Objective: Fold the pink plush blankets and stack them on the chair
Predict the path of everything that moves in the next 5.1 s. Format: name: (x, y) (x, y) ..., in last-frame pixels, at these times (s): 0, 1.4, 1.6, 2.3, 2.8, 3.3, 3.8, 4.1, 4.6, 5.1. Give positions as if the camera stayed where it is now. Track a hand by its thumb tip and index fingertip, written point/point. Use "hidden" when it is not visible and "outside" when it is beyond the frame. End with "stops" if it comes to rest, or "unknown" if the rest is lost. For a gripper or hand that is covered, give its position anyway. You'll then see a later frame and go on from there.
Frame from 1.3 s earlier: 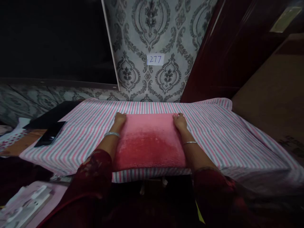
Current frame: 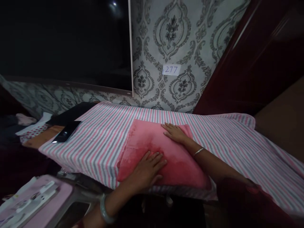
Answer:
left hand: (160, 175)/(166, 161) (147, 171)/(154, 161) (149, 164)/(156, 158) (174, 142)/(178, 132) (174, 140)/(178, 131) (188, 141)/(192, 133) (190, 133)/(190, 131) (189, 132)/(190, 125) (168, 169)/(177, 155) (161, 164)/(164, 149)
right hand: (163, 132)/(161, 125) (139, 131)/(136, 123) (154, 154)/(148, 143) (160, 167)/(153, 153) (162, 163)/(156, 152) (173, 164)/(168, 151) (174, 164)/(168, 151) (174, 163)/(169, 150) (176, 160)/(170, 148) (165, 148)/(160, 137)

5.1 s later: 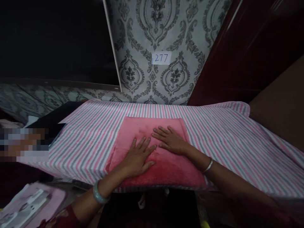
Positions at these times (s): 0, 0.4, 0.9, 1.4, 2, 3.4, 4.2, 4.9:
left hand: (154, 163)/(156, 146) (154, 163)/(156, 146) (149, 176)/(153, 159) (145, 176)/(151, 158) (142, 176)/(145, 159) (131, 170)/(135, 157) (133, 153)/(133, 141) (128, 127)/(121, 123)
right hand: (157, 145)/(152, 134) (163, 129)/(161, 121) (141, 147)/(134, 140) (137, 129)/(135, 122) (134, 129)/(132, 121) (130, 147)/(125, 138) (170, 141)/(168, 132) (181, 130)/(180, 131)

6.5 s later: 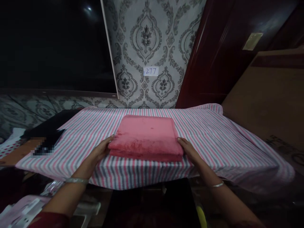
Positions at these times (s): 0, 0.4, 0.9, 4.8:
folded pink plush blanket: (147, 136) (149, 133) (152, 140) hidden
left hand: (117, 137)/(119, 139) (123, 136)/(119, 126) (127, 147)/(123, 136) unknown
right hand: (177, 139)/(175, 139) (179, 134)/(180, 127) (199, 152)/(199, 152) unknown

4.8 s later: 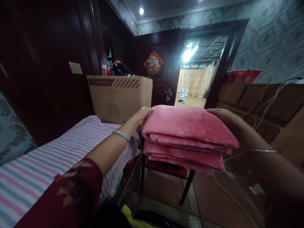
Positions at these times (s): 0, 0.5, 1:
left hand: (156, 110)/(151, 111) (141, 121)/(137, 116) (77, 200)/(82, 182)

